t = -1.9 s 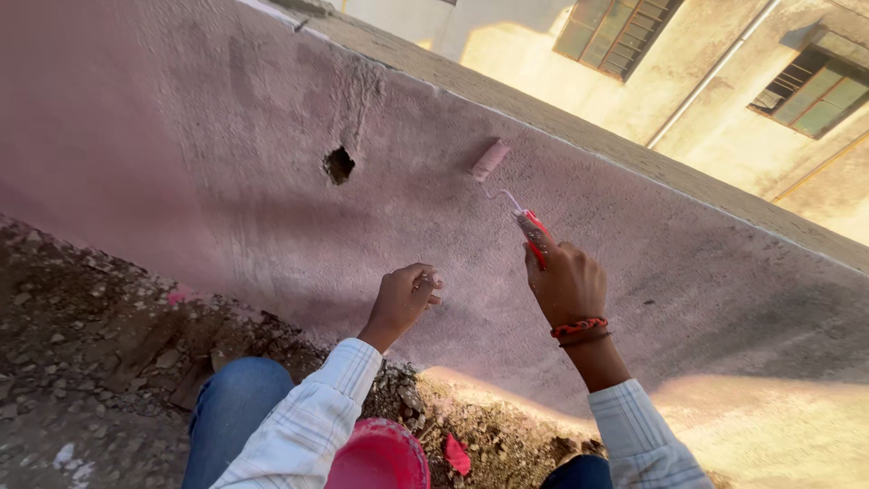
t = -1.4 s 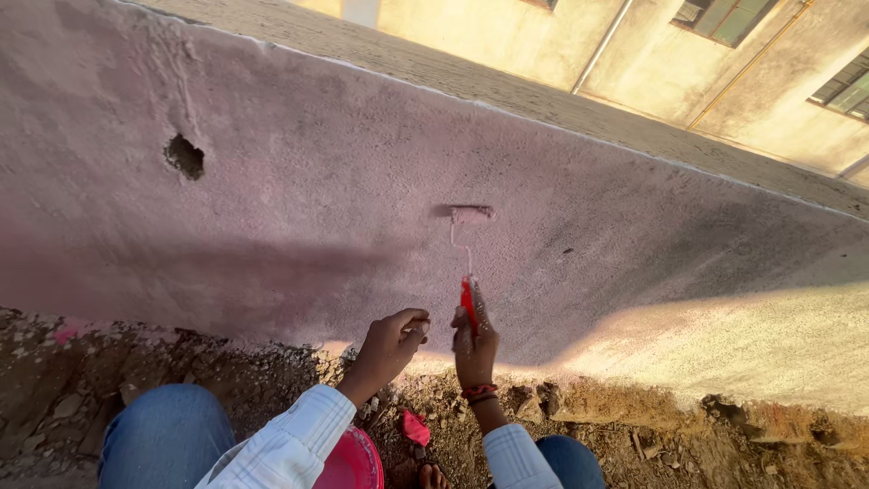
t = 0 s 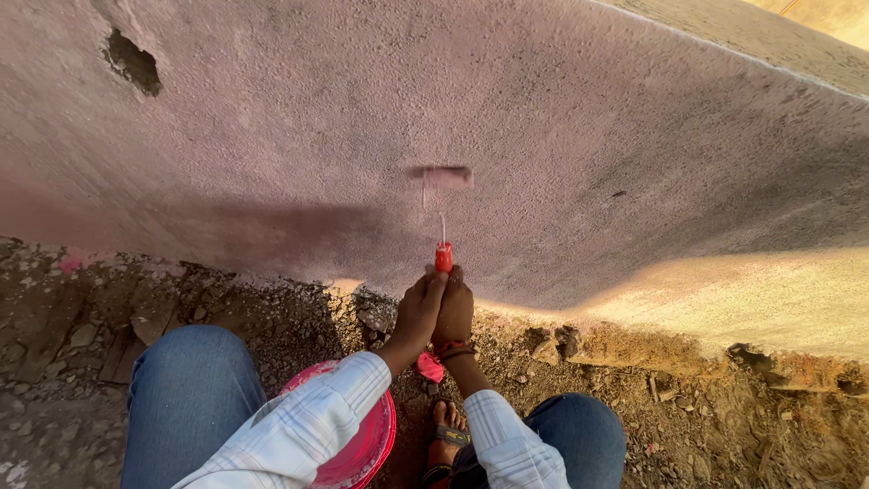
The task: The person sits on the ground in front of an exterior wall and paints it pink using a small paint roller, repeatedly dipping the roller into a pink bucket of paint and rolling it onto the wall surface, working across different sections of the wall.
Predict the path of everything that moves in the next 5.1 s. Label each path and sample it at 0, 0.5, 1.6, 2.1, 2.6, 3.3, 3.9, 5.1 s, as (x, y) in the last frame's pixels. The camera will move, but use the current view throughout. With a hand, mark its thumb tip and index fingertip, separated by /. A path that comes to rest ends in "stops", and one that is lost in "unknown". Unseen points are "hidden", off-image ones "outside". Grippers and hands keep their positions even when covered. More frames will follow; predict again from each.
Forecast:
small paint roller with red handle: (444, 244) (425, 273) (425, 221) (385, 285) (461, 255) (475, 267) (514, 275) (464, 299)
left hand: (441, 277)/(449, 286) (422, 295)/(434, 308) (413, 256)/(407, 268) (387, 303)/(380, 324) (449, 281)/(429, 283) (437, 287)/(421, 260) (435, 288)/(420, 258) (428, 290)/(413, 259)
right hand: (429, 276)/(441, 279) (410, 292)/(419, 305) (395, 247)/(383, 244) (392, 284)/(372, 273) (434, 252)/(411, 258) (465, 264)/(446, 287) (501, 277)/(488, 292) (458, 293)/(438, 322)

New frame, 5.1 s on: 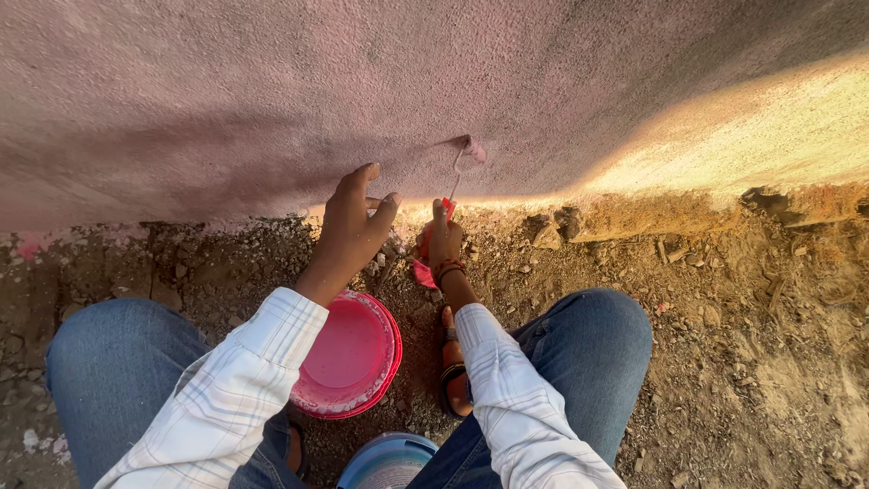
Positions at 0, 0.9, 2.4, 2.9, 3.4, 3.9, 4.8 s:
small paint roller with red handle: (448, 200) (552, 8) (371, 48) (367, 157) (353, 121) (366, 30) outside
left hand: (396, 197)/(375, 166) (409, 191)/(387, 156) (388, 126)/(357, 103) (378, 180)/(382, 193) (367, 161)/(355, 145) (383, 101)/(368, 70) (387, 25)/(391, 32)
right hand: (440, 195)/(425, 229) (548, 28)/(544, 83) (378, 123)/(360, 118) (360, 167)/(360, 174) (344, 150)/(351, 151) (368, 74)/(375, 79) outside/(380, 43)

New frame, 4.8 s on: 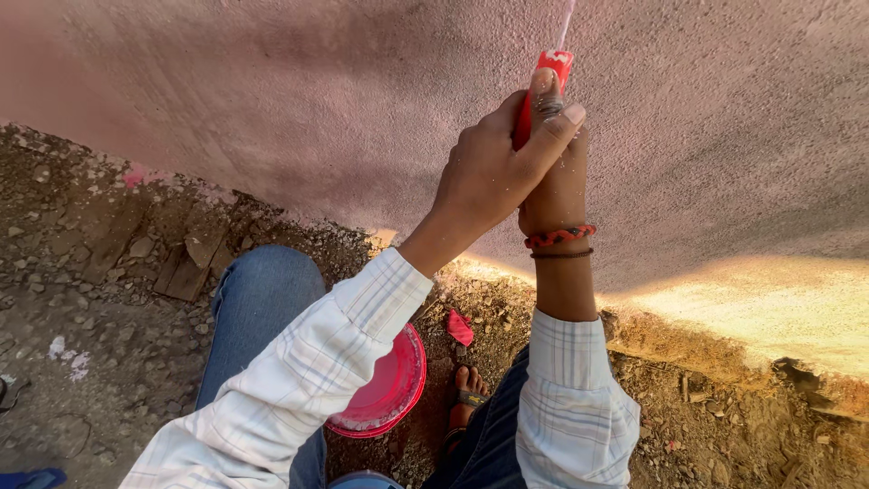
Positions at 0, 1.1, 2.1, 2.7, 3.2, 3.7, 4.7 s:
small paint roller with red handle: (557, 58) (472, 183) (498, 146) (472, 203) (474, 196) (467, 195) (502, 183)
left hand: (567, 125)/(549, 125) (477, 216)/(466, 210) (496, 189)/(484, 185) (475, 229)/(469, 237) (480, 219)/(474, 223) (469, 222)/(453, 222) (491, 217)/(478, 213)
right hand: (548, 97)/(528, 128) (473, 196)/(464, 197) (475, 169)/(467, 157) (461, 202)/(448, 220) (460, 195)/(446, 212) (446, 193)/(440, 203) (474, 188)/(466, 191)

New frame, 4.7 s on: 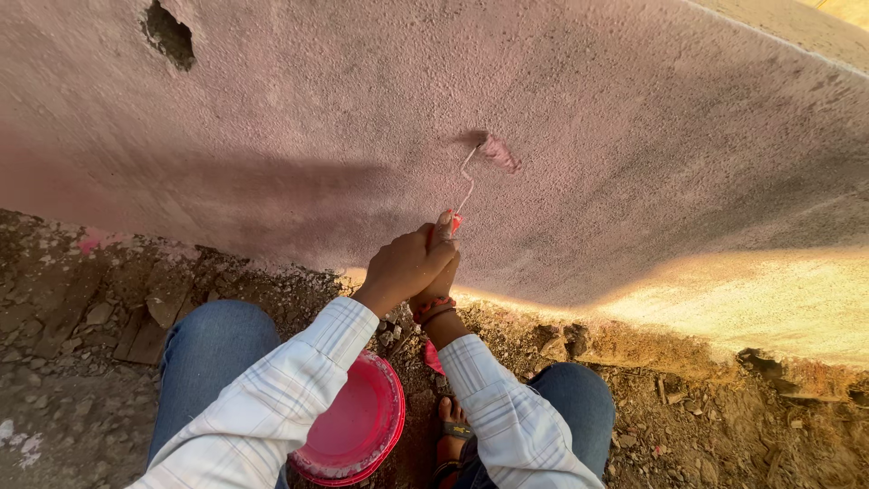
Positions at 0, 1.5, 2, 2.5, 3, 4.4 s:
small paint roller with red handle: (456, 215) (438, 237) (429, 263) (438, 246) (447, 227) (467, 206)
left hand: (449, 248)/(438, 245) (442, 261)/(438, 270) (436, 277)/(438, 298) (439, 259)/(442, 291) (452, 252)/(453, 273) (477, 226)/(495, 249)
right hand: (430, 222)/(424, 225) (430, 242)/(418, 253) (423, 257)/(411, 286) (420, 257)/(418, 281) (431, 244)/(435, 265) (483, 243)/(488, 234)

